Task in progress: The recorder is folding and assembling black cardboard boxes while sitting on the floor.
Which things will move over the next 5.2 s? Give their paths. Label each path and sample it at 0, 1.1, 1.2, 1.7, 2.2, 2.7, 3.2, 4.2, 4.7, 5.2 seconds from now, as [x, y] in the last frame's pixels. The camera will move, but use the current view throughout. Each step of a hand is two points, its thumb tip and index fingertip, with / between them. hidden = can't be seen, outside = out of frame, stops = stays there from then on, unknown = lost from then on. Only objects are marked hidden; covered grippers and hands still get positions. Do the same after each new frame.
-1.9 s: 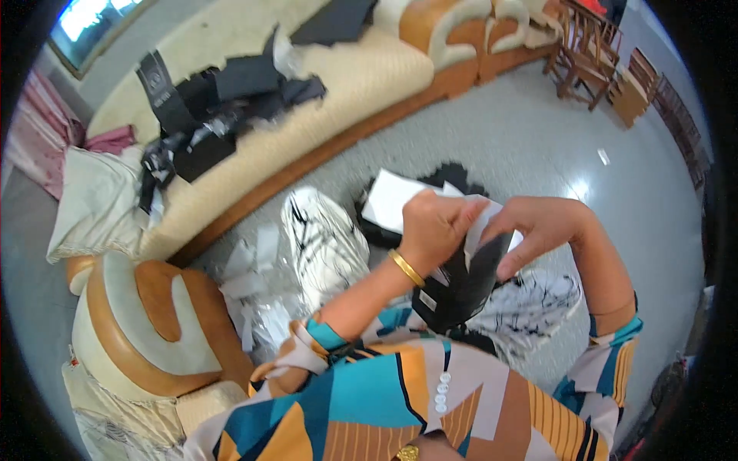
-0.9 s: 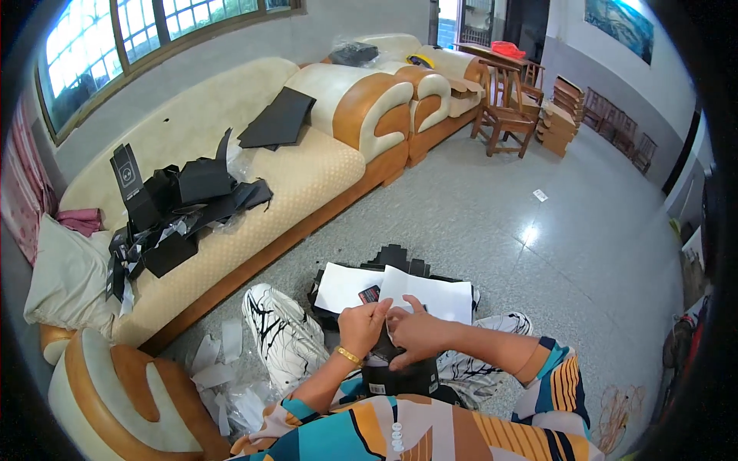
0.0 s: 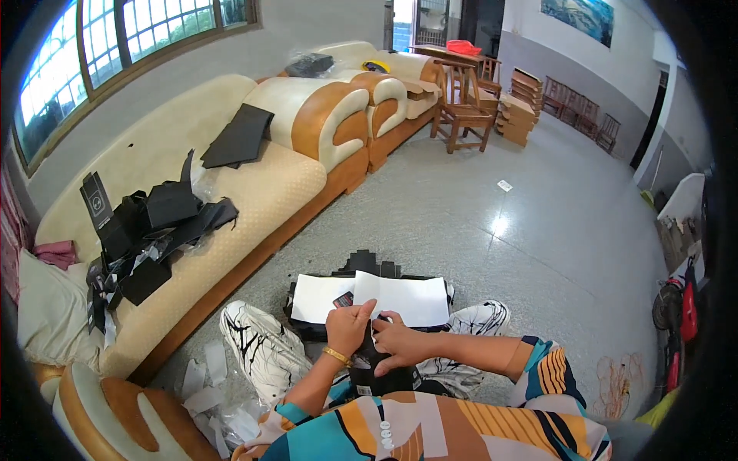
printed black carton with white inside: [376, 369] [374, 367] [374, 370] [374, 363] [365, 348] [358, 346] [344, 340] [334, 336] [347, 296] [350, 302]
left hand: [373, 302]/[362, 321] [357, 303]/[349, 320] [357, 306]/[349, 321] [357, 302]/[353, 321] [339, 296]/[339, 313] [336, 302]/[328, 321] [284, 294]/[291, 311] [269, 312]/[274, 316] [359, 331]/[369, 326] [357, 336]/[361, 332]
right hand: [378, 376]/[390, 353] [364, 366]/[373, 348] [364, 370]/[372, 352] [372, 359]/[378, 349] [382, 364]/[373, 349] [377, 389]/[373, 368] [378, 357]/[377, 350] [404, 326]/[396, 324] [394, 320]/[390, 315] [407, 311]/[407, 312]

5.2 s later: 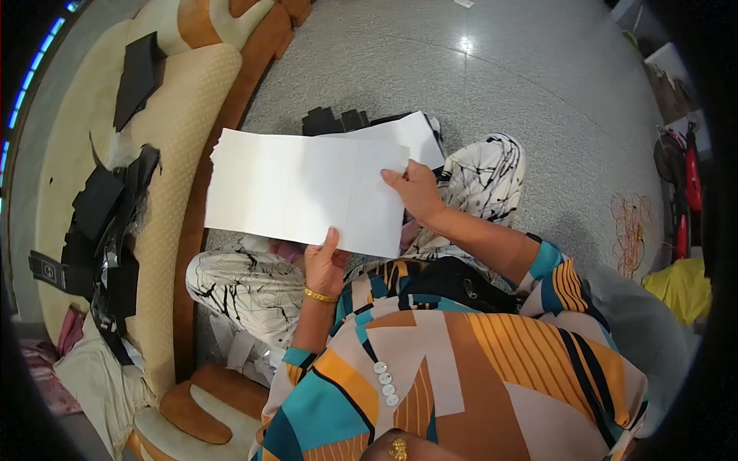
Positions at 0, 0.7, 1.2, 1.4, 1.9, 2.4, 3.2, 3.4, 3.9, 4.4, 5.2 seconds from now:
printed black carton with white inside: [308, 191] [304, 200] [307, 199] [305, 213] [289, 205] [288, 210] [320, 189] [343, 185] [317, 175] [317, 178] [314, 171]
left hand: [333, 231]/[337, 222] [318, 235]/[314, 223] [315, 230]/[312, 222] [307, 234]/[304, 226] [327, 234]/[313, 220] [330, 238]/[319, 226] [271, 224]/[270, 216] [304, 224]/[303, 221] [276, 209]/[273, 212] [282, 221]/[277, 225] [302, 214]/[300, 192]
right hand: [383, 174]/[384, 174] [367, 210]/[370, 210] [374, 203]/[379, 197] [363, 208]/[371, 206] [386, 181]/[385, 186] [372, 188]/[372, 193] [418, 162]/[408, 149] [416, 150]/[408, 139] [377, 157]/[383, 143] [372, 166]/[379, 163] [362, 164]/[355, 148]

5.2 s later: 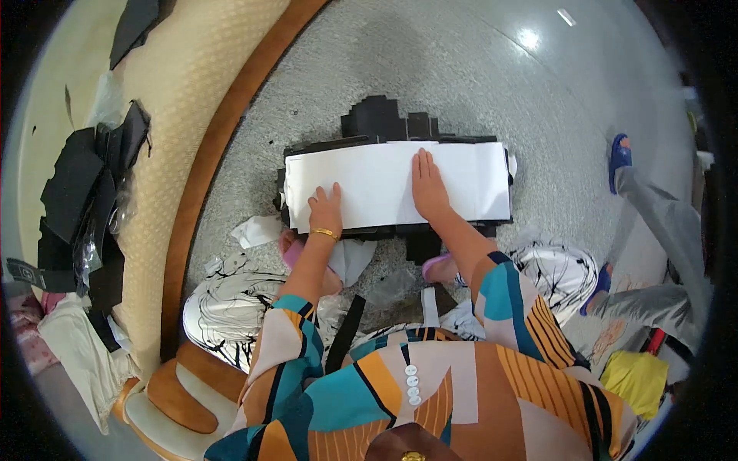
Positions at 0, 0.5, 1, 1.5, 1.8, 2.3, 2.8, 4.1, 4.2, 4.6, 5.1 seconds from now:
black box with long lid: [55, 259] [55, 259] [55, 259] [55, 265] [58, 252] [35, 281] [77, 324] [340, 362] [344, 357] [342, 347] [344, 353]
left hand: [328, 213]/[332, 185] [342, 208]/[339, 179] [146, 159]/[142, 151] [53, 252]/[33, 236] [54, 255]/[53, 251] [49, 302]/[49, 309] [105, 366]/[105, 377] [316, 373]/[303, 367] [324, 369]/[311, 364] [315, 360]/[302, 358] [315, 370]/[303, 366]
right hand: [417, 179]/[416, 156] [433, 179]/[426, 156] [471, 192]/[465, 187] [481, 236]/[479, 230] [485, 251]/[483, 244] [483, 243]/[480, 237] [452, 252]/[445, 238] [346, 352]/[338, 344] [353, 342]/[346, 334] [345, 328]/[336, 319] [350, 341]/[342, 323]

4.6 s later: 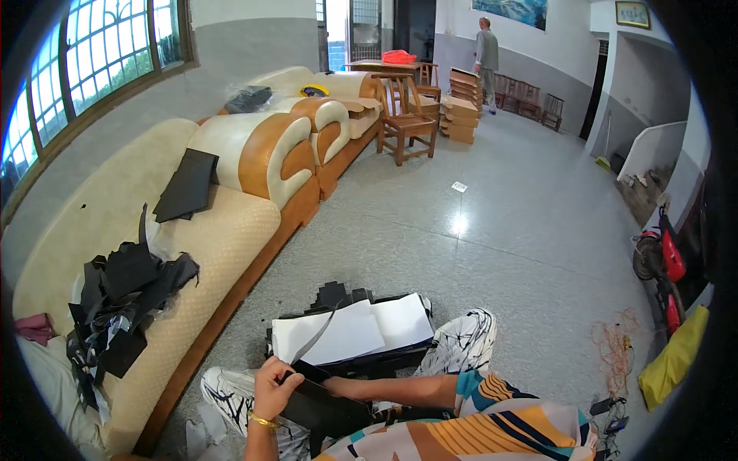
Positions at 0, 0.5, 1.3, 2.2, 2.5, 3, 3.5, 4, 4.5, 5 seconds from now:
black box with long lid: [321, 403] [322, 404] [317, 401] [303, 396] [295, 385] [290, 376] [278, 379] [282, 386] [295, 372] [303, 369]
creased black cardboard insert: hidden hidden hidden [315, 386] [309, 379] [306, 369] [302, 356] [308, 350] [300, 317] [320, 338]
left hand: [301, 378]/[292, 379] [301, 382]/[293, 383] [297, 369]/[284, 364] [261, 362]/[252, 375] [240, 362]/[244, 371] [218, 362]/[219, 355] [218, 352]/[222, 346] [220, 351]/[225, 343] [279, 385]/[275, 360] [280, 387]/[302, 370]
right hand: [322, 396]/[316, 398] [326, 399]/[319, 396] [332, 405]/[331, 399] [329, 416]/[331, 403] [328, 411]/[333, 397] [328, 396]/[333, 379] [340, 387]/[342, 375] [349, 375]/[349, 363] [342, 373]/[335, 358] [329, 373]/[324, 359]

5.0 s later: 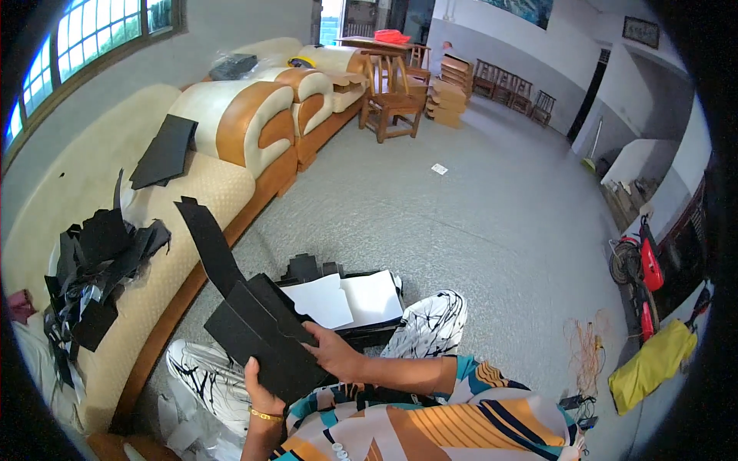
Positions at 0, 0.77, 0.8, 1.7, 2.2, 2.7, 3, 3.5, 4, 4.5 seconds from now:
black box with long lid: [265, 340] [239, 354] [235, 356] [171, 423] [178, 399] stops
creased black cardboard insert: [286, 309] [290, 320] [289, 319] [302, 310] [290, 315] [276, 345] [288, 346] [330, 327] [303, 338] [293, 335]
left hand: [244, 360]/[267, 342] [228, 373]/[244, 358] [227, 370]/[244, 356] [177, 437]/[177, 415] [215, 442]/[213, 441] [251, 375]/[235, 355] [283, 371]/[277, 358] [324, 356]/[319, 348] [283, 361]/[279, 352] [257, 356]/[229, 342]
right hand: [293, 347]/[289, 332] [307, 347]/[302, 319] [310, 343]/[306, 316] [342, 317]/[335, 314] [329, 321]/[321, 319] [322, 358]/[309, 338] [329, 358]/[321, 340] [352, 322]/[357, 300] [346, 322]/[340, 319] [342, 320]/[337, 319]

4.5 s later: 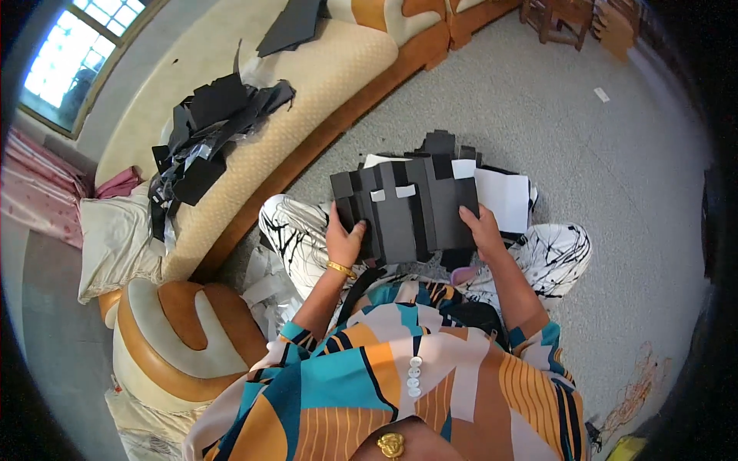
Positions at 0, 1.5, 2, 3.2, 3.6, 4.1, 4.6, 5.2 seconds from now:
creased black cardboard insert: [406, 210] [402, 212] [394, 215] [406, 204] [423, 191] [470, 193] [439, 198] [459, 199]
left hand: [361, 223]/[338, 202] [327, 203]/[334, 197] [303, 207]/[311, 204] [361, 164]/[350, 143] [386, 174]/[387, 169] [425, 177]/[427, 188] [407, 180]/[410, 194] [431, 183]/[427, 199]
right hand: [462, 208]/[457, 206] [476, 177]/[482, 174] [488, 179]/[477, 182] [449, 137]/[454, 143] [495, 141]/[487, 147] [527, 165]/[513, 165] [488, 172]/[474, 170] [504, 175]/[489, 173]

